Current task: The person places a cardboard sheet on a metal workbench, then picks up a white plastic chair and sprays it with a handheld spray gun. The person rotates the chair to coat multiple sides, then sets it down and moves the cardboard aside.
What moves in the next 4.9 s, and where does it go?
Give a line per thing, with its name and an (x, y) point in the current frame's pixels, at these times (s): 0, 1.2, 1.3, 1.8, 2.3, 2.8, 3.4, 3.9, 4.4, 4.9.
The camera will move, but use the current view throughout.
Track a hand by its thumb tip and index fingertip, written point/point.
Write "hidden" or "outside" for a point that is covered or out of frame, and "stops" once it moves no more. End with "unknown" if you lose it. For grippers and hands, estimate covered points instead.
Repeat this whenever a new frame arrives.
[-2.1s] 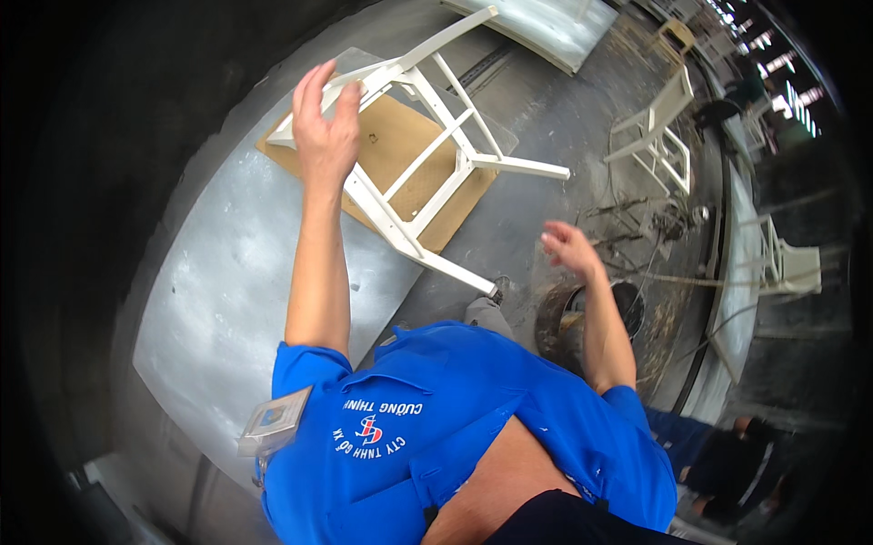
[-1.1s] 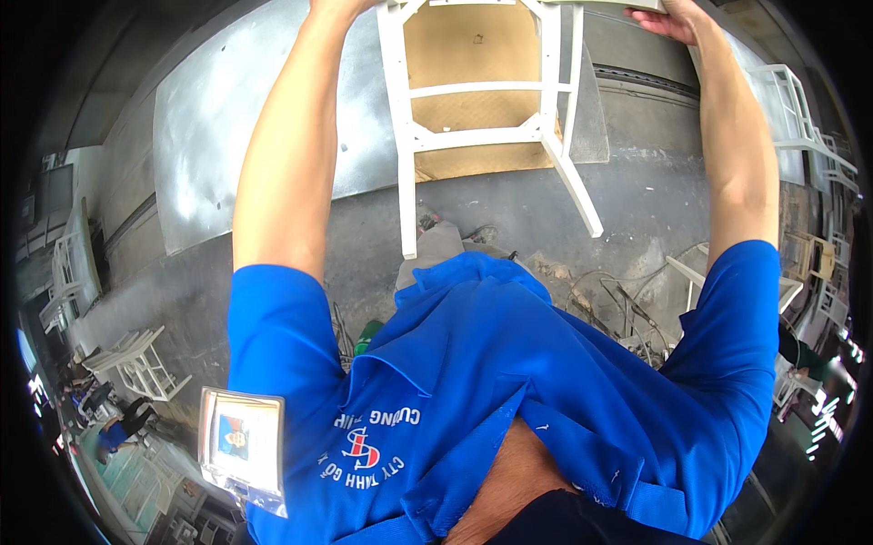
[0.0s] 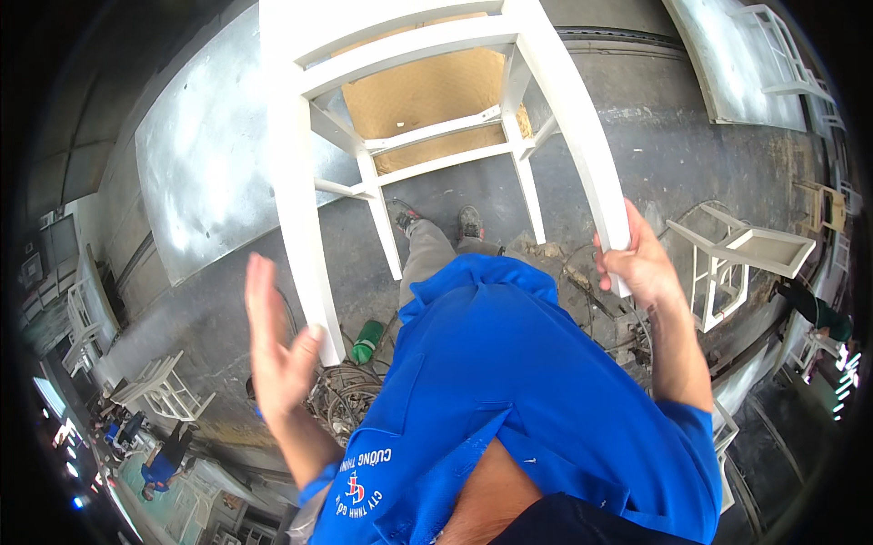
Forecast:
white chair with mesh back: (423, 89) (144, 153) (140, 156) (147, 168) (134, 125) stops
brown cardboard sheet: (430, 95) (430, 95) (430, 95) (430, 95) (430, 95) (436, 60) (450, 64) (440, 46) (422, 32) (305, 117)
left hand: (321, 326)/(264, 262) (45, 210)/(44, 206) (55, 225)/(51, 224) (137, 256)/(138, 255) (292, 211)/(298, 213) (413, 168)/(394, 175) (416, 170)/(414, 168) (430, 165)/(426, 167) (403, 102)/(397, 102) (309, 188)/(301, 177)
right hand: (603, 259)/(597, 204) (397, 167)/(409, 140) (374, 167)/(388, 139) (277, 129)/(297, 80) (470, 202)/(477, 186) (620, 267)/(622, 263) (642, 237)/(645, 231) (655, 221)/(652, 212) (605, 156)/(603, 148) (512, 130)/(511, 125)

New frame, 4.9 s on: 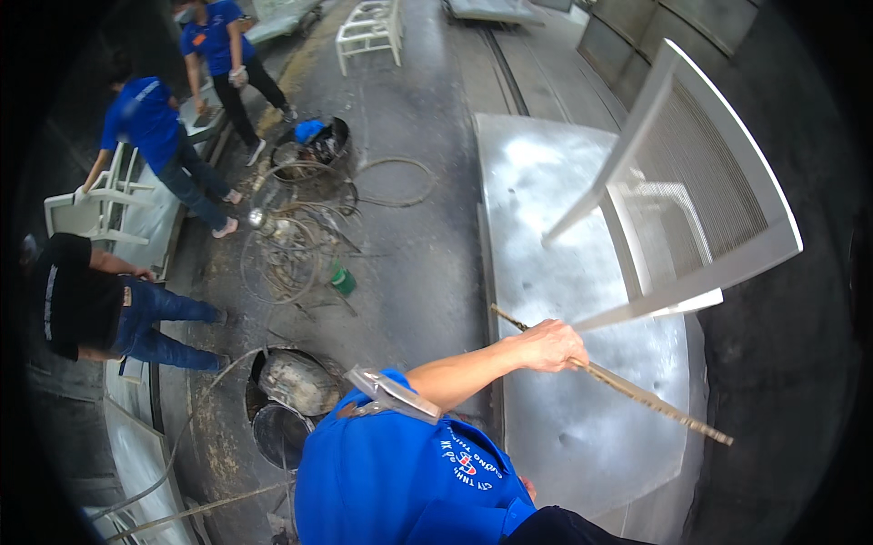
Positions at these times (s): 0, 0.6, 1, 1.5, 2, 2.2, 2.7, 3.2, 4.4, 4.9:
brown cardboard sheet: (614, 379) (398, 208) (349, 63) outside (561, 16) (555, 50) (478, 99) (403, 69) (463, 66) (470, 38)
left hand: (569, 366)/(578, 362) (337, 80)/(348, 62) outside unknown
right hand: (519, 476)/(520, 475) (485, 363)/(486, 363) (488, 380)/(494, 382) (532, 332)/(533, 335) (502, 374)/(502, 380) (508, 365)/(506, 371) (530, 181)/(532, 192) (448, 119)/(459, 110) (462, 139)/(478, 139) (475, 125)/(479, 126)

